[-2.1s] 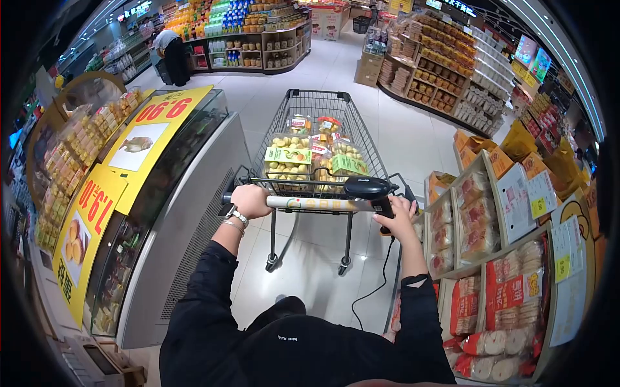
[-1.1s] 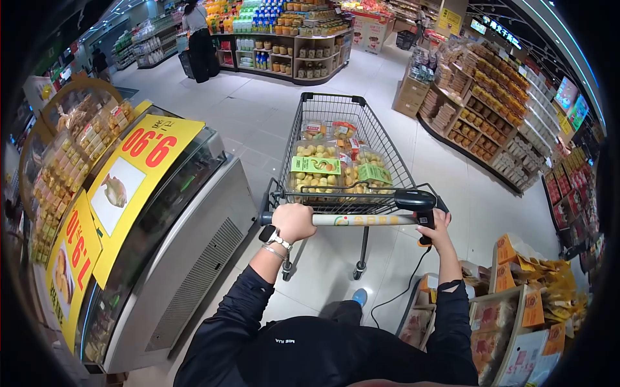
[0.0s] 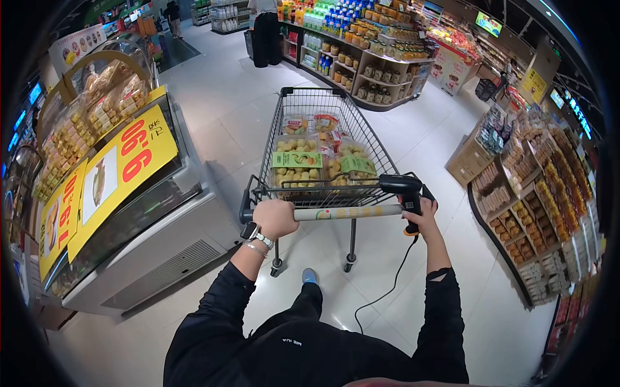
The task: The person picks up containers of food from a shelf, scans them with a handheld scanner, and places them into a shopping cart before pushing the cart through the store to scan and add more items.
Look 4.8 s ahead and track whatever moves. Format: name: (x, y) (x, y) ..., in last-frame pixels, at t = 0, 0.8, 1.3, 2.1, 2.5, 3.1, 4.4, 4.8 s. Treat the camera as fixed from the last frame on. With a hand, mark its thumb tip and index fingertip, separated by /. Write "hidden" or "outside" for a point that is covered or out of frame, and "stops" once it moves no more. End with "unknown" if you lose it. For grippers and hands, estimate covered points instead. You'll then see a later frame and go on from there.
metal wire shopping cart: (320, 157) (315, 76) (328, 51) (288, 33) (266, 26) (252, 17) (209, 18) (209, 14)
black handheld barcode scanner: (404, 189) (377, 87) (363, 62) (318, 32) (294, 27) (272, 17) (230, 15) (228, 10)
left hand: (292, 220)/(288, 217) (314, 113)/(310, 114) (320, 80)/(316, 80) (285, 52)/(281, 51) (262, 42)/(260, 42) (249, 30)/(246, 31) (208, 25)/(207, 26) (212, 20)/(211, 21)
right hand: (402, 215)/(407, 203) (382, 100)/(383, 100) (371, 69)/(372, 71) (323, 39)/(325, 39) (298, 31)/(301, 31) (277, 20)/(278, 20) (233, 17)/(233, 16) (231, 11)/(230, 11)

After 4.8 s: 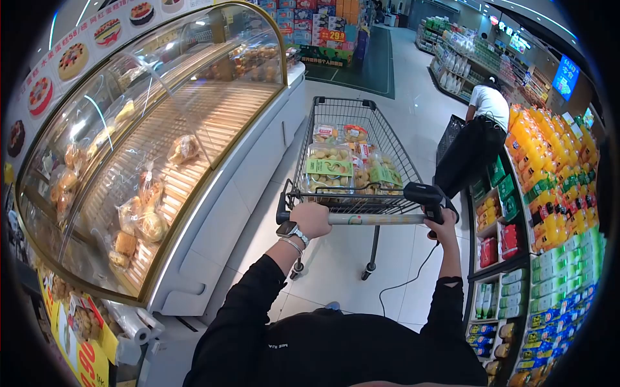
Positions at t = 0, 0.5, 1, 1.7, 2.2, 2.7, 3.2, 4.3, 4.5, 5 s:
metal wire shopping cart: (349, 163) (353, 106) (341, 72) (358, 50) (353, 42) (343, 33) (345, 26) (322, 18) (318, 17) (309, 13)
black handheld barcode scanner: (427, 198) (413, 129) (383, 93) (385, 62) (377, 50) (368, 41) (367, 32) (341, 19) (336, 17) (322, 14)
left hand: (324, 226)/(320, 221) (338, 145)/(333, 143) (321, 96)/(320, 95) (343, 65)/(340, 65) (342, 53)/(340, 53) (338, 42)/(336, 43) (344, 35)/(342, 35) (328, 24)/(326, 25) (324, 22)/(322, 23) (316, 19)/(314, 20)
right hand: (425, 225)/(428, 214) (413, 146)/(417, 144) (382, 105)/(388, 102) (387, 69)/(390, 68) (379, 56)/(382, 55) (371, 46)/(373, 44) (369, 36)/(370, 35) (343, 21)/(343, 22) (338, 20)/(338, 20) (325, 16)/(324, 16)

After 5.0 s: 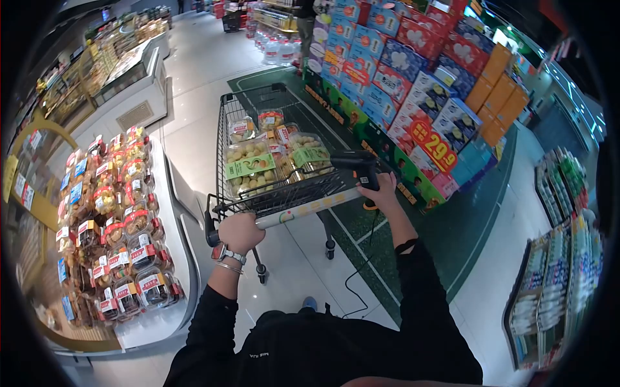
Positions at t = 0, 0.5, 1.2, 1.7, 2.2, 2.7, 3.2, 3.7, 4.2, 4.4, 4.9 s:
metal wire shopping cart: (274, 155) (244, 97) (216, 59) (215, 46) (198, 44) (185, 42) (180, 37) (163, 43) (138, 55) (131, 57) (117, 60)
black handheld barcode scanner: (359, 164) (303, 98) (263, 51) (247, 42) (227, 37) (212, 29) (195, 31) (176, 36) (152, 45) (144, 49) (125, 56)
left hand: (255, 231)/(252, 226) (226, 144)/(224, 143) (213, 86)/(211, 87) (211, 67)/(209, 69) (204, 59)/(201, 60) (202, 47)/(200, 49) (193, 45)/(191, 46) (178, 46)/(176, 48) (155, 53)/(153, 55) (145, 57)/(143, 59) (126, 64)/(123, 66)
right hand: (357, 191)/(362, 183) (306, 117)/(313, 111) (265, 62)/(269, 61) (252, 49)/(255, 45) (233, 42)/(234, 41) (217, 31)/(218, 33) (201, 32)/(201, 33) (183, 36)/(181, 38) (158, 45)/(158, 46) (149, 48)/(148, 49) (131, 54)/(130, 57)

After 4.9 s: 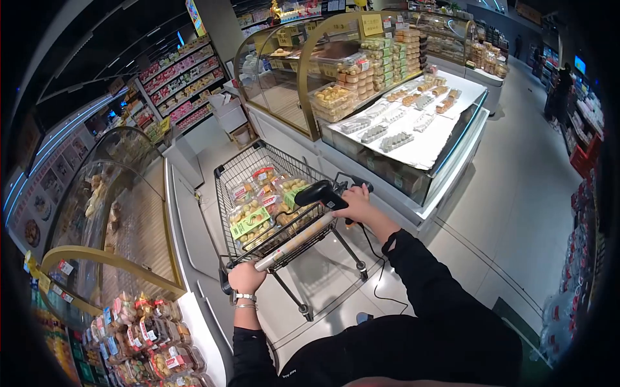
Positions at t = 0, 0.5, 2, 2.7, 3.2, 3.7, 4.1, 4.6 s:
metal wire shopping cart: (271, 205) (253, 168) (217, 113) (199, 110) (195, 105) (192, 101) (187, 102) (181, 106)
black handheld barcode scanner: (321, 195) (298, 158) (242, 103) (216, 100) (210, 96) (206, 94) (202, 94) (197, 95)
left hand: (263, 271)/(257, 266) (249, 220)/(244, 219) (214, 135)/(213, 136) (193, 126)/(192, 126) (189, 118)/(188, 119) (187, 114)/(186, 115) (183, 113)/(182, 114) (178, 113)/(177, 114)
right hand: (334, 218)/(338, 205) (307, 173)/(311, 164) (247, 109)/(249, 105) (219, 105)/(222, 101) (213, 100)/(214, 96) (208, 97)/(210, 94) (203, 97)/(205, 94) (198, 99)/(199, 96)

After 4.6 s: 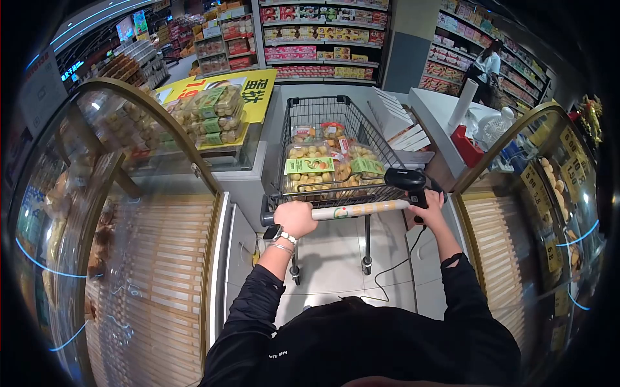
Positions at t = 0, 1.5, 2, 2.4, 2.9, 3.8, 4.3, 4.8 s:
metal wire shopping cart: (329, 160) (337, 137) stops
black handheld barcode scanner: (409, 183) (331, 128) (333, 126) (341, 99) (374, 128) (363, 111) (364, 123) (361, 113)
green-label clear pastry container: (309, 166) (319, 157) (317, 156) (314, 129) (310, 132) (317, 128) (314, 131) (334, 139)
green-label clear pastry container: (365, 164) (365, 164) (365, 164) (365, 164) (357, 176) (351, 168) (343, 168) (331, 180)
left hand: (312, 220)/(308, 216) (312, 156)/(297, 143) (316, 156)/(304, 159) (305, 126)/(301, 119) (297, 125)/(299, 127) (301, 123)/(309, 128) (297, 130)/(307, 135) (317, 136)/(323, 143)
right hand: (409, 211)/(414, 198) (336, 143)/(337, 142) (336, 140)/(336, 142) (343, 113)/(341, 117) (371, 135)/(370, 139) (366, 124)/(364, 126) (366, 135)/(363, 139) (361, 124)/(359, 127)

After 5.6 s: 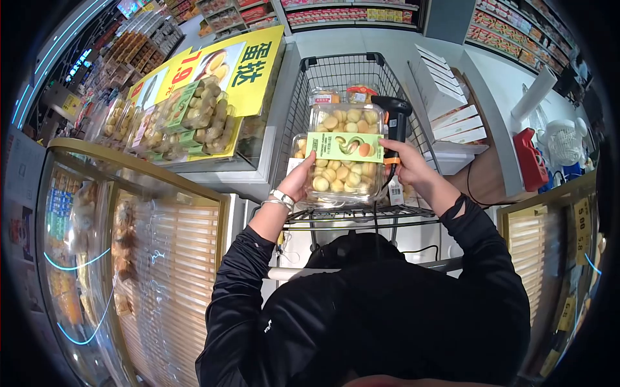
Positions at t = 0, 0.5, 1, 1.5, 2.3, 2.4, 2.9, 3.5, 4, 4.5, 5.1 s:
metal wire shopping cart: (354, 145) (354, 145) (354, 145) (354, 145) (354, 145) (354, 145) (354, 145) (342, 73) (353, 53) (340, 24) outside
black handheld barcode scanner: (395, 114) (306, 5) (155, 45) (159, 57) (155, 81) (155, 79) outside (422, 103) (379, 84) (374, 27) outside
green-label clear pastry container: (345, 152) (270, 76) (167, 79) (163, 92) (149, 114) (148, 113) (139, 112) stops
green-label clear pastry container: (346, 181) (249, 137) (172, 105) (171, 106) (163, 123) (164, 122) (154, 125) (154, 125) (154, 125) (154, 125) hidden
left hand: (313, 151)/(327, 155) (193, 124)/(220, 106) (118, 121)/(139, 111) (118, 122)/(136, 112) (114, 136)/(118, 139) (114, 137)/(120, 141) (161, 78)/(158, 59) (300, 131)/(306, 108) (298, 90)/(291, 89) (307, 45)/(303, 46) (318, 6)/(317, 7)
right hand: (382, 139)/(378, 139) (295, 47)/(293, 46) (158, 61)/(159, 65) (160, 68)/(161, 74) (150, 85)/(152, 91) (152, 82)/(155, 88) outside (414, 131)/(423, 118) (393, 99)/(396, 90) (380, 39)/(384, 35) outside

